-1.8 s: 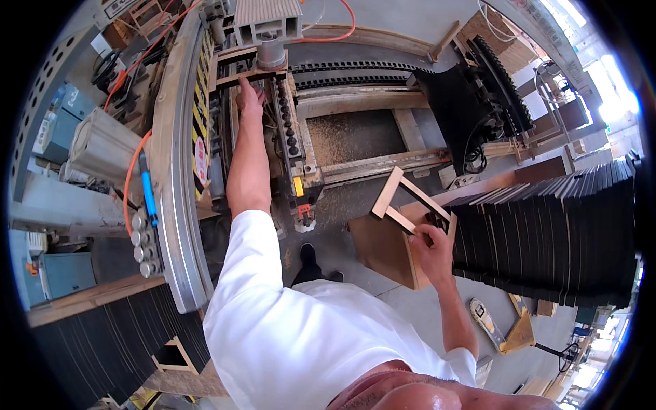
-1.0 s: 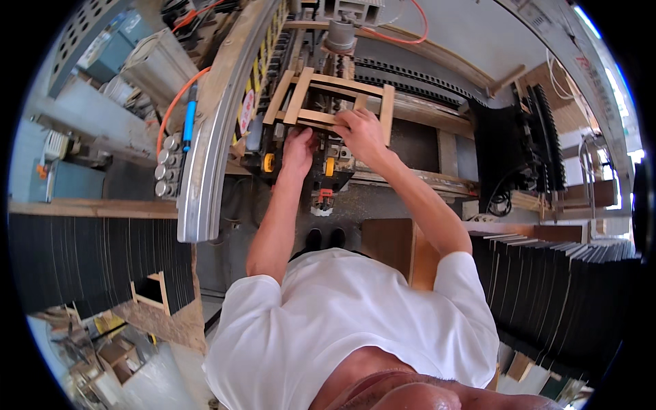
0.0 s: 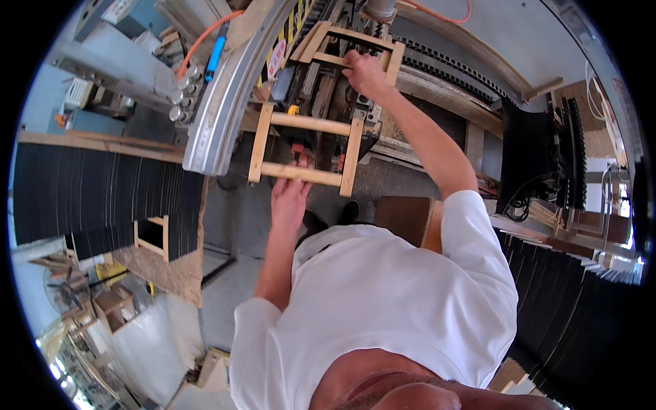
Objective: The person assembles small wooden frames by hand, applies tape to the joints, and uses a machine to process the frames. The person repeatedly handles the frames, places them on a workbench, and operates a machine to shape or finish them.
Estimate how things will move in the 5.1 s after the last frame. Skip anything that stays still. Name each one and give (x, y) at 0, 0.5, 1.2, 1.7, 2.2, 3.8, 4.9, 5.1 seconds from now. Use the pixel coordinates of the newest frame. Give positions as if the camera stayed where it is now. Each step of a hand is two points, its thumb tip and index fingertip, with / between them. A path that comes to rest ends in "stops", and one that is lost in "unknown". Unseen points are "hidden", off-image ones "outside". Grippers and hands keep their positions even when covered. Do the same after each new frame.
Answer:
small wooden frame: (305, 149) (260, 181) (266, 187) (268, 186) (259, 193) (279, 208) (265, 216) (240, 214)
small wooden frame: (354, 54) (346, 34) (354, 6) (356, 10) (355, 19) hidden outside hidden
left hand: (298, 177)/(296, 161) (253, 205)/(252, 193) (261, 206)/(260, 199) (261, 201)/(261, 194) (252, 205)/(252, 200) (276, 216)/(276, 214) (264, 225)/(264, 222) (242, 234)/(240, 228)
right hand: (350, 72)/(352, 62) (342, 47)/(339, 40) (342, 17)/(339, 15) (341, 14)/(337, 12) (337, 13)/(329, 8) (338, 12)/(336, 9) (348, 10)/(343, 11) (354, 9)/(354, 6)

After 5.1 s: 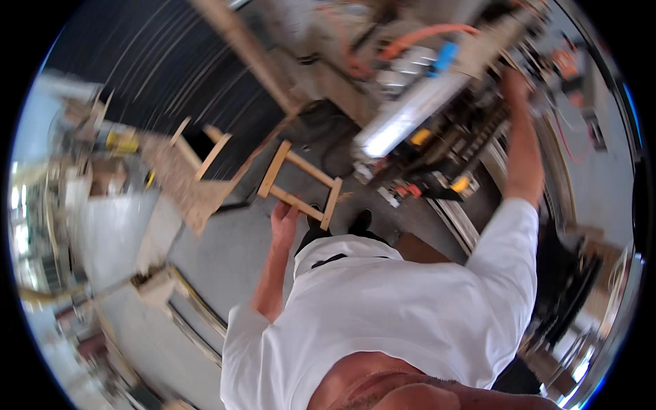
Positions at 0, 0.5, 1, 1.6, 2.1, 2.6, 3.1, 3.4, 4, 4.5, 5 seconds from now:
small wooden frame: (300, 184) (195, 164) (203, 144) (198, 144) stops
flat light wooden board: hidden (126, 133) (126, 133) (126, 133) (126, 133) (126, 133) (126, 133) (123, 128) (117, 188) (183, 319) (339, 315)
left hand: (292, 204)/(292, 197) (178, 183)/(181, 176) (199, 158)/(191, 155) (216, 167)/(209, 154) (203, 190)/(194, 186) (162, 213)/(169, 215) (139, 147)/(147, 152) (132, 139)/(136, 140) (121, 207)/(125, 202) (177, 259)/(184, 252) (281, 228)/(297, 234)
right hand: (501, 75)/(503, 73) (400, 174)/(402, 170) (368, 249)/(366, 253) (355, 250)/(354, 253) (364, 249)/(364, 251) (340, 219)/(341, 220) (270, 289)/(273, 291) (246, 292)/(248, 291) (226, 268)/(230, 268) (240, 315)/(243, 301) (358, 342)/(359, 329)

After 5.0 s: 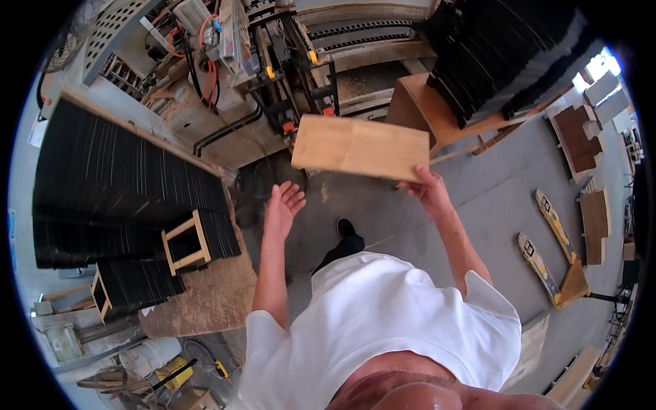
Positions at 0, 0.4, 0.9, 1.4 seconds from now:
flat light wooden board: (361, 149) (378, 45) (362, 26) (368, 25)
left hand: (276, 189)/(292, 185) (285, 86)/(296, 90) (275, 43)/(281, 47) (261, 26)/(268, 34)
right hand: (419, 166)/(409, 167) (421, 78)/(413, 78) (400, 48)/(394, 51) (413, 51)/(408, 54)

